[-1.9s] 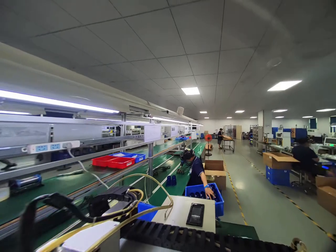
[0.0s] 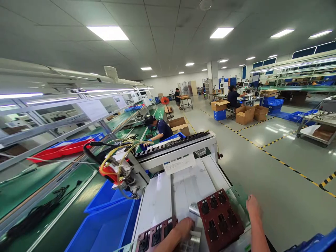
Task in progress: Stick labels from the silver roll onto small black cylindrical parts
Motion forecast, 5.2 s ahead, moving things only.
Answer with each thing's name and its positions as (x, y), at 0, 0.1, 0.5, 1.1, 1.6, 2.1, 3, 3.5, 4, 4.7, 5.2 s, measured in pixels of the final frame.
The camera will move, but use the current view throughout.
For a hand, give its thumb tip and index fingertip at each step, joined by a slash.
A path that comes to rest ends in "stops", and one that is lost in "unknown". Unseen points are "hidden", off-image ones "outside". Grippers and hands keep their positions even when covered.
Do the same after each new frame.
silver label strip: hidden hidden (187, 236) (191, 238) (188, 242) (190, 247) (186, 251) (178, 250) stops
small black cylindrical part: (213, 230) (213, 230) hidden hidden hidden hidden hidden (212, 234) (200, 248) outside outside
right hand: (249, 198)/(249, 200) (246, 200)/(247, 199) (197, 232)/(198, 228) (197, 235)/(195, 225) (197, 234)/(198, 239) (200, 237)/(199, 238) (195, 236)/(202, 214) (208, 237)/(208, 219) (200, 228)/(217, 203) outside/(207, 221) outside/(201, 225)

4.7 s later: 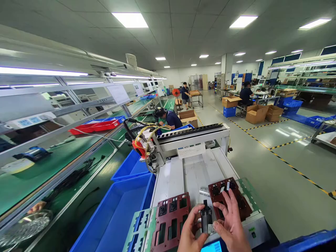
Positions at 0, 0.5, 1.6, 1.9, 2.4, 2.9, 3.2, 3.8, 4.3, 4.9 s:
small black cylindrical part: (206, 218) (206, 220) (208, 219) (200, 223) (201, 228) (196, 227) (194, 229) (195, 231) (198, 238) (196, 232)
small black cylindrical part: (232, 205) (232, 205) (232, 205) (232, 207) (215, 217) (208, 217) (206, 218) (207, 220) (212, 222) (207, 227)
left hand: (208, 232)/(204, 207) (209, 233)/(206, 210) (203, 233)/(209, 215) (200, 235)/(200, 214) (209, 231)/(209, 223) (207, 234)/(202, 211) (205, 230)/(202, 211) (207, 232)/(203, 213) (207, 236)/(208, 219) (199, 233)/(202, 229)
right hand: (221, 217)/(231, 191) (214, 221)/(227, 192) (209, 225)/(218, 198) (231, 206)/(233, 193) (222, 198)/(235, 182) (219, 213)/(223, 197) (212, 219)/(218, 202) (211, 220)/(220, 201) (207, 231)/(217, 201) (238, 198)/(248, 191)

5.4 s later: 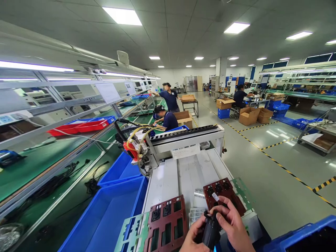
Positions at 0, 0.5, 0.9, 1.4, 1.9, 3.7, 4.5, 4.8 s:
silver label strip: (196, 216) (196, 216) (196, 216) (196, 216) (196, 216) (201, 217) (204, 205) (204, 207)
small black cylindrical part: (200, 235) (194, 225) (195, 225) (199, 224) outside hidden hidden hidden
small black cylindrical part: (211, 230) (205, 220) (205, 219) (210, 221) outside hidden hidden hidden
left hand: (207, 250)/(207, 217) (203, 229)/(199, 210) (204, 228)/(200, 210) (207, 231)/(204, 213) outside/(269, 246) (195, 215)/(200, 206) (203, 198)/(200, 204) (202, 198)/(199, 205)
right hand: (219, 212)/(221, 199) (210, 222)/(211, 231) (209, 222)/(211, 232) (212, 229)/(216, 217) outside (242, 216)/(238, 215) (210, 200)/(209, 206) (211, 204)/(208, 202)

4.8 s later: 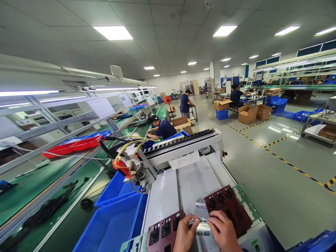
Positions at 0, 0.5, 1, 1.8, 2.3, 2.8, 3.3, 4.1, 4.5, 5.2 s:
silver label strip: (203, 228) (200, 232) (200, 233) (188, 236) stops
small black cylindrical part: (212, 202) (212, 202) (209, 208) (202, 223) (203, 224) (204, 226) (205, 226) (206, 229) (202, 230) (195, 243)
small black cylindrical part: (220, 198) (220, 198) (220, 198) hidden hidden hidden hidden hidden (221, 199) (204, 226)
left hand: (200, 217)/(198, 225) (195, 217)/(195, 225) (199, 227)/(198, 223) (197, 236)/(204, 221) (203, 239)/(196, 217) (203, 241)/(195, 220) (206, 241)/(197, 220) (206, 249)/(198, 224) (202, 244)/(196, 222) (200, 246)/(203, 232)
right hand: (211, 223)/(208, 222) (206, 225)/(203, 215) (205, 216)/(208, 201) (208, 204)/(216, 185) (213, 228)/(221, 199) (212, 228)/(221, 202) (214, 230)/(223, 204) (214, 237)/(228, 209) (214, 209)/(222, 192) (207, 207)/(219, 185)

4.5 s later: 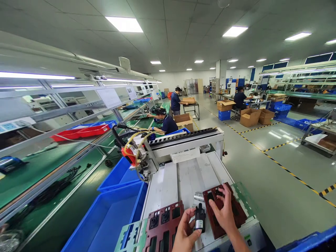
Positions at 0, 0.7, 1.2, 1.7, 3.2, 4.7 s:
small black cylindrical part: (200, 219) (192, 230) (190, 233) (191, 232) (181, 231) hidden
small black cylindrical part: (219, 194) (202, 217) (201, 224) (203, 224) (191, 222) (198, 244)
small black cylindrical part: hidden hidden hidden hidden (227, 190) (208, 242)
left hand: (200, 230)/(195, 211) (199, 231)/(202, 220) (201, 241)/(195, 213) (204, 238)/(198, 212) (187, 233)/(187, 212) outside/(202, 227)
right hand: (213, 201)/(222, 186) (208, 196)/(220, 179) (214, 216)/(221, 196) (209, 224)/(217, 201) (223, 191)/(230, 182) (215, 246)/outside

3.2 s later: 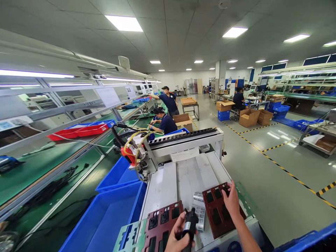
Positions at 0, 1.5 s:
small black cylindrical part: (191, 222) (198, 245)
small black cylindrical part: (227, 190) (208, 239)
left hand: (187, 233)/(187, 212) outside/(202, 227)
right hand: (223, 191)/(229, 182) (216, 245)/outside

